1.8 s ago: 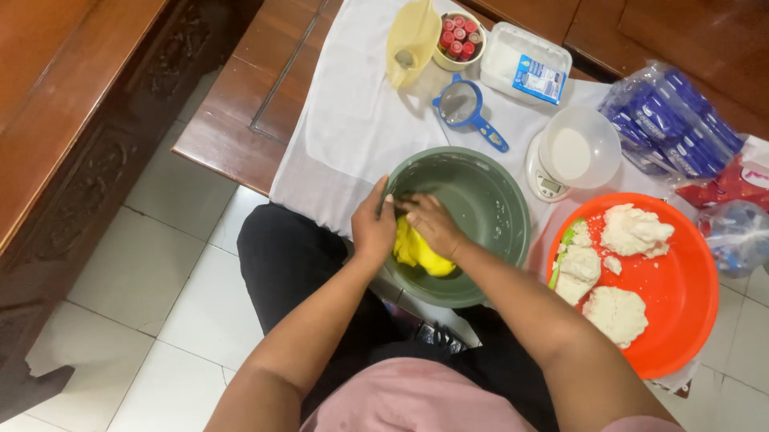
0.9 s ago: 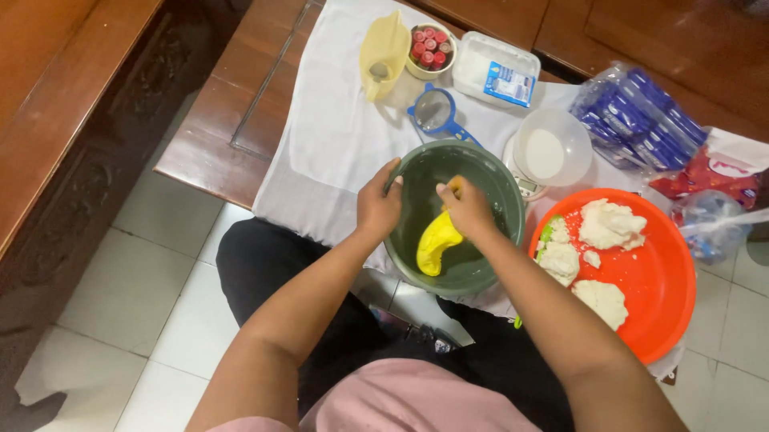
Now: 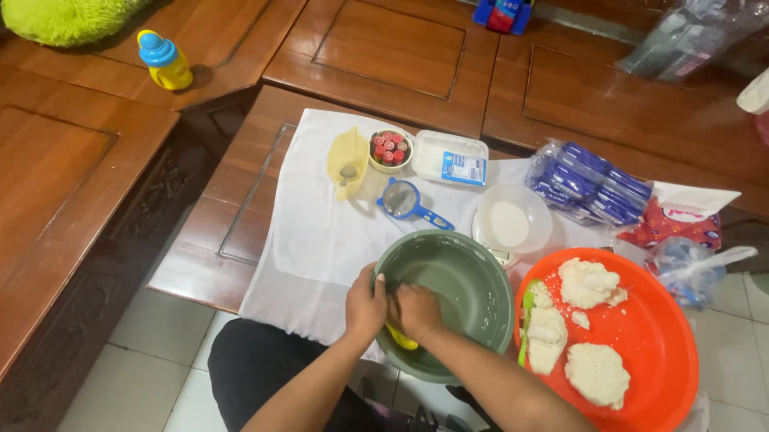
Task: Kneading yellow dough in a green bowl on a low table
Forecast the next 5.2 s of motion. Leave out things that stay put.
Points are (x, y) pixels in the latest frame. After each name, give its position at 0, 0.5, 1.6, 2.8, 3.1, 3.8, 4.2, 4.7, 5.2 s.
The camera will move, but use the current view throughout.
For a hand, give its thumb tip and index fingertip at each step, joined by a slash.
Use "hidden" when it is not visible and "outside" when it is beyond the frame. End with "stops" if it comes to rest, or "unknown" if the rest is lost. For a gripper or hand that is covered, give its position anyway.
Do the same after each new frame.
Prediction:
yellow dough: (402, 336) (404, 348) (417, 355) (418, 322) (418, 315) (471, 278) (516, 208) (503, 210) (525, 208)
green plastic bowl: (443, 306) (433, 297) (427, 298) (425, 303) (425, 305) (426, 307) (428, 305) stops
left hand: (382, 277)/(378, 263) (374, 273)/(372, 263) (370, 267)/(368, 258) (368, 271)/(366, 261) stops
right hand: (387, 300)/(401, 303) (394, 330)/(404, 335) (390, 315)/(392, 307) (389, 340)/(400, 334) (380, 339)/(389, 335) (489, 251)/(473, 256) (537, 179)/(535, 193) (507, 187)/(517, 182) (430, 273)/(429, 268)

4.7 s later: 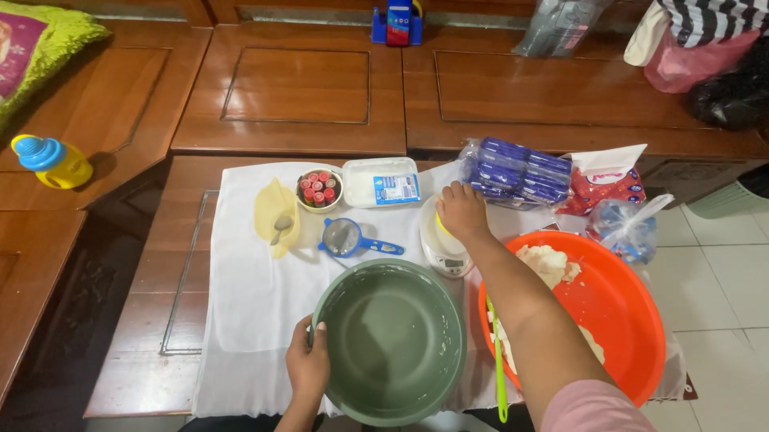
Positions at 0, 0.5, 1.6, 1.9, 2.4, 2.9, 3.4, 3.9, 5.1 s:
yellow dough: (442, 222) (461, 216) stops
green plastic bowl: (388, 342) (390, 340) (384, 339) (393, 338) (410, 343) stops
flat round white dough lump: (591, 346) (591, 346) (591, 346) (591, 346) (569, 351) (573, 343) (525, 317) (393, 338) (398, 340)
left hand: (319, 329)/(317, 318) (320, 331)/(318, 320) (291, 342)/(279, 334) (333, 363)/(325, 342) (347, 358)/(341, 337) (351, 355)/(341, 337) stops
right hand: (440, 200)/(448, 192) (381, 313)/(379, 309) (391, 373)/(395, 368) (446, 331)/(443, 318) (565, 346)/(578, 327) (574, 338)/(582, 330) (529, 313)/(535, 293) (389, 334)/(399, 299) (578, 368)/(577, 368)

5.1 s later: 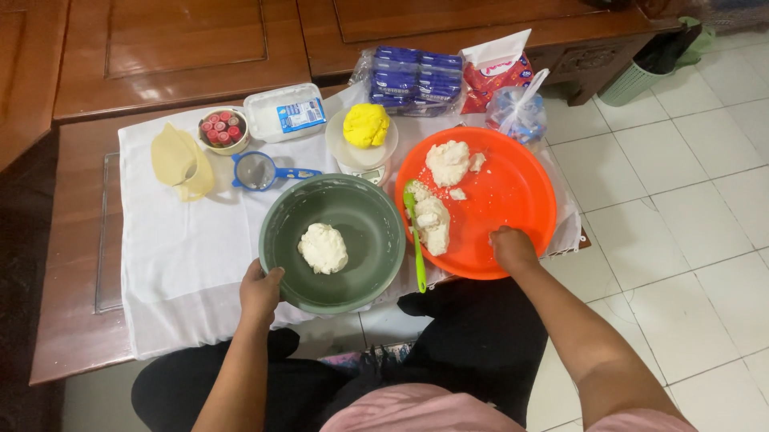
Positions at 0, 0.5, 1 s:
small white dough scrap: hidden (505, 238) (362, 236)
right hand: (494, 244)/(495, 246) (505, 233)/(504, 225) (367, 234)/(365, 228)

